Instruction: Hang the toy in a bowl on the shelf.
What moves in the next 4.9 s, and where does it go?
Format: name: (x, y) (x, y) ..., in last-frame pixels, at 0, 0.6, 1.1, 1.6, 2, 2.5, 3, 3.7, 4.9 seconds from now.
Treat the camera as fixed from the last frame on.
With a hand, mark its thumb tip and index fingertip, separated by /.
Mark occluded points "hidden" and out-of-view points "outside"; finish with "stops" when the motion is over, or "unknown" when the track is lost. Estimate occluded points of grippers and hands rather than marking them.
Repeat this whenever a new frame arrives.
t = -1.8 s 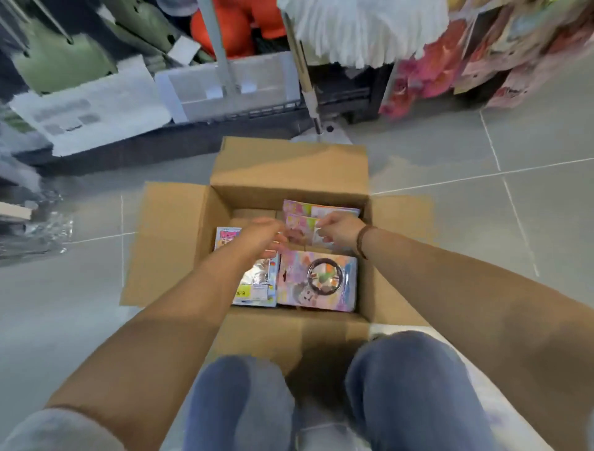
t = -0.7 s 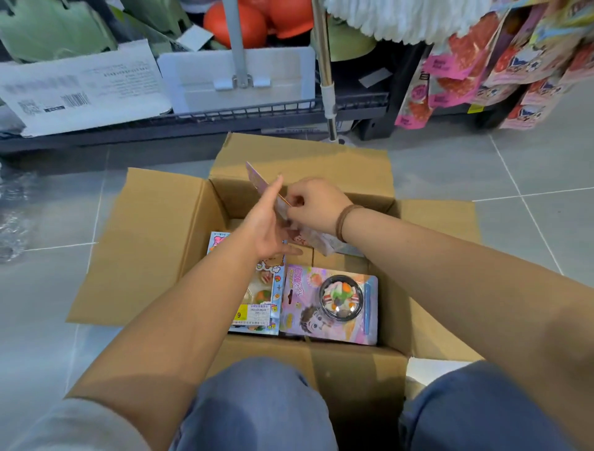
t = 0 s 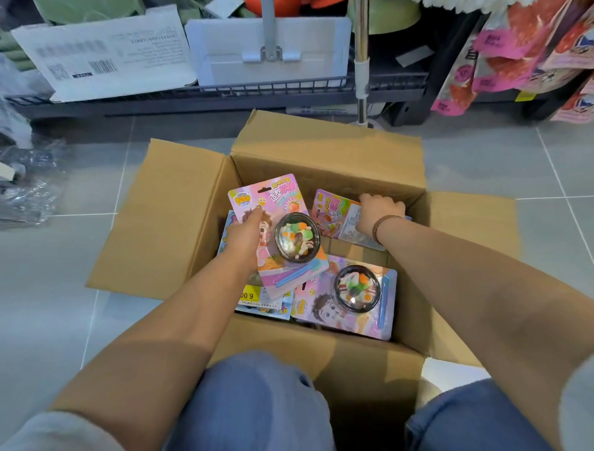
pink carded toy food bowl: (278, 233) (279, 201) hidden hidden hidden hidden hidden hidden hidden
pink carded toy food bowl: (353, 221) (378, 193) hidden hidden hidden hidden hidden hidden hidden
left hand: (264, 207)/(263, 215) (264, 172)/(261, 185) unknown
right hand: (360, 221)/(363, 203) (381, 193)/(396, 188) unknown

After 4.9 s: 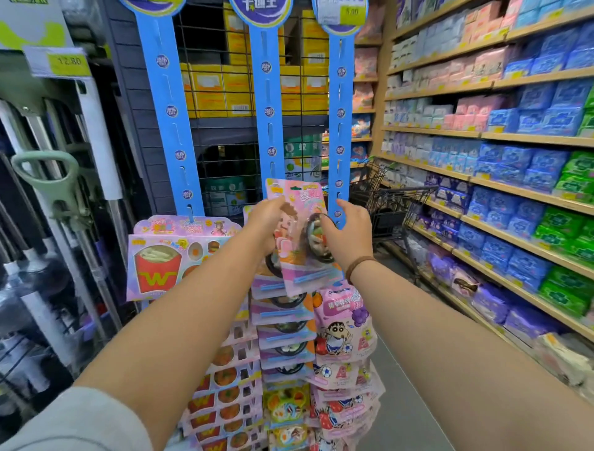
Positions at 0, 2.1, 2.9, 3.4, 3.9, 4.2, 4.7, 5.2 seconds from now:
pink carded toy food bowl: (304, 237) (272, 215) (253, 239) stops
left hand: (283, 199)/(296, 211) (247, 204)/(239, 208) (153, 410)/(162, 415) outside outside outside outside outside
right hand: (321, 212)/(333, 204) (309, 196)/(309, 205) (217, 383)/(209, 396) outside outside outside outside outside

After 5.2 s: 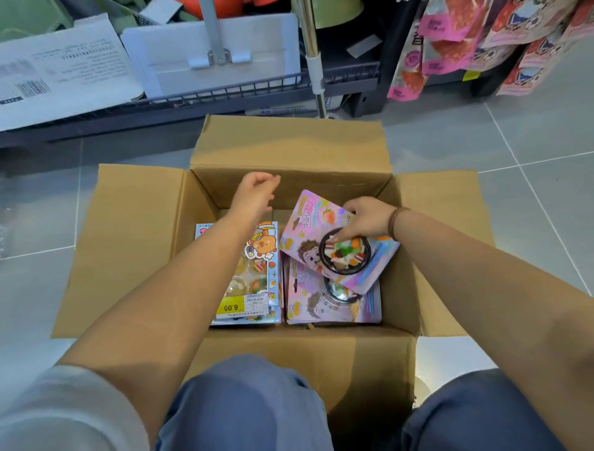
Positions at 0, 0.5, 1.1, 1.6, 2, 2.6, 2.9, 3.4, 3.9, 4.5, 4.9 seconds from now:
pink carded toy food bowl: (340, 243) (314, 192) (285, 167) (281, 111) hidden hidden hidden hidden hidden hidden hidden
pink carded toy food bowl: (332, 299) (332, 299) (334, 286) (353, 205) hidden hidden hidden hidden hidden hidden hidden
left hand: (277, 176)/(274, 178) (308, 205)/(302, 196) (289, 196)/(272, 178) (292, 145)/(267, 128) unknown
right hand: (334, 239)/(341, 227) (327, 172)/(321, 181) (332, 284)/(332, 251) (336, 218)/(344, 204) outside unknown

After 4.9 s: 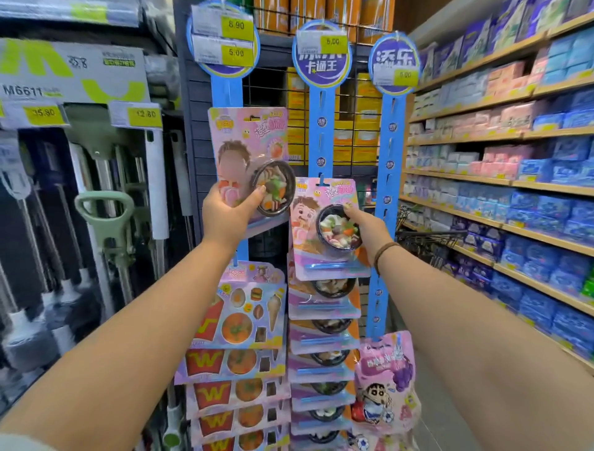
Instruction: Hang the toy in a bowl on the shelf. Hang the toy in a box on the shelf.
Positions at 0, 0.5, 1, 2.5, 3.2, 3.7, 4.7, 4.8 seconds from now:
pink carded toy food bowl: (251, 171) (251, 156) (300, 156) (326, 189) hidden hidden hidden hidden
pink carded toy food bowl: (329, 229) (326, 232) (326, 256) stops
left hand: (261, 187)/(244, 178) (259, 170)/(244, 164) (295, 153)/(290, 164) (239, 344)/(240, 349) outside outside outside outside
right hand: (338, 206)/(337, 216) (344, 203)/(367, 194) (342, 166)/(331, 175) (332, 337)/(326, 330) outside outside outside outside

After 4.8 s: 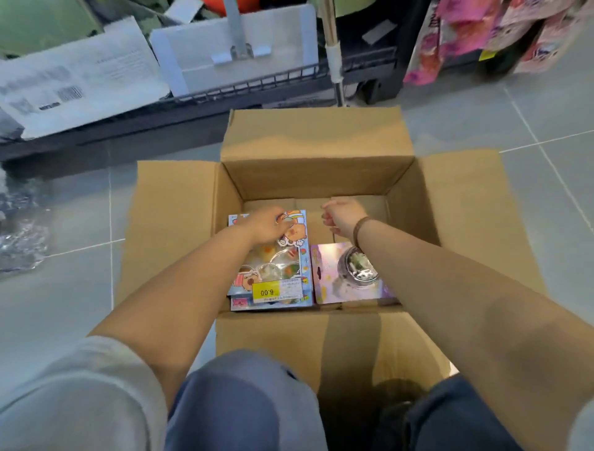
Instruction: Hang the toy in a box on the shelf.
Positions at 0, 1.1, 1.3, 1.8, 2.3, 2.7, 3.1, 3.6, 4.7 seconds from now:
blue boxed toy with yellow price tag: (269, 256) (305, 141) (337, 155) (357, 168) (356, 162) outside hidden hidden hidden
blue boxed toy food set: hidden (282, 253) (282, 253) (279, 257) (289, 236) hidden hidden hidden hidden
left hand: (288, 221)/(283, 218) (276, 152)/(273, 153) (293, 174)/(296, 181) (310, 224)/(294, 213) (311, 202)/(291, 201) outside unknown
right hand: (327, 209)/(324, 210) (346, 156)/(333, 160) (350, 168)/(347, 167) (378, 178)/(366, 181) (374, 168)/(364, 169) outside unknown

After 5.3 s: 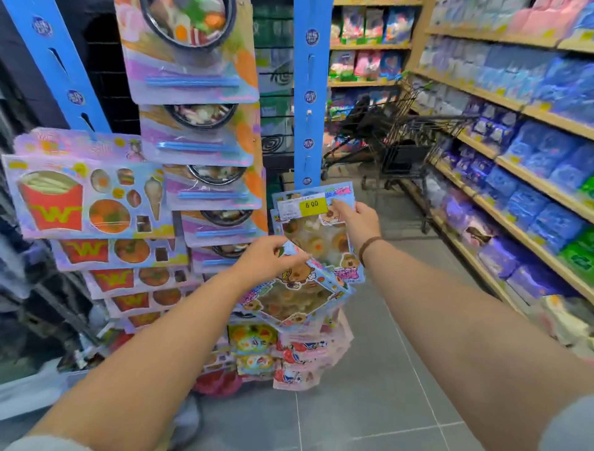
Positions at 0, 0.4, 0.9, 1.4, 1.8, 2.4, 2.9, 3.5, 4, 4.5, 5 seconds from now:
blue boxed toy with yellow price tag: (318, 232) (308, 236) (309, 225) (315, 270) (315, 270) (315, 270) (315, 270) (315, 270) (315, 270) (315, 270) hidden
blue boxed toy food set: (295, 292) (293, 287) (297, 273) (330, 201) (341, 236) (310, 201) (310, 218) (312, 218) (312, 218) (312, 218) hidden
left hand: (310, 251)/(295, 263) (304, 247)/(283, 261) (283, 225)/(282, 236) (284, 168)/(290, 185) (307, 228)/(305, 216) (311, 246)/(273, 209) (302, 257)/(270, 222) (281, 291)/(284, 297) (158, 419)/(165, 423) outside outside
right hand: (333, 201)/(335, 216) (327, 201)/(327, 211) (334, 219)/(337, 221) (372, 200)/(355, 205) (365, 202)/(369, 208) (323, 160)/(331, 166) (327, 181)/(332, 185) (343, 249)/(340, 254) (235, 359)/(225, 382) (53, 436)/outside outside

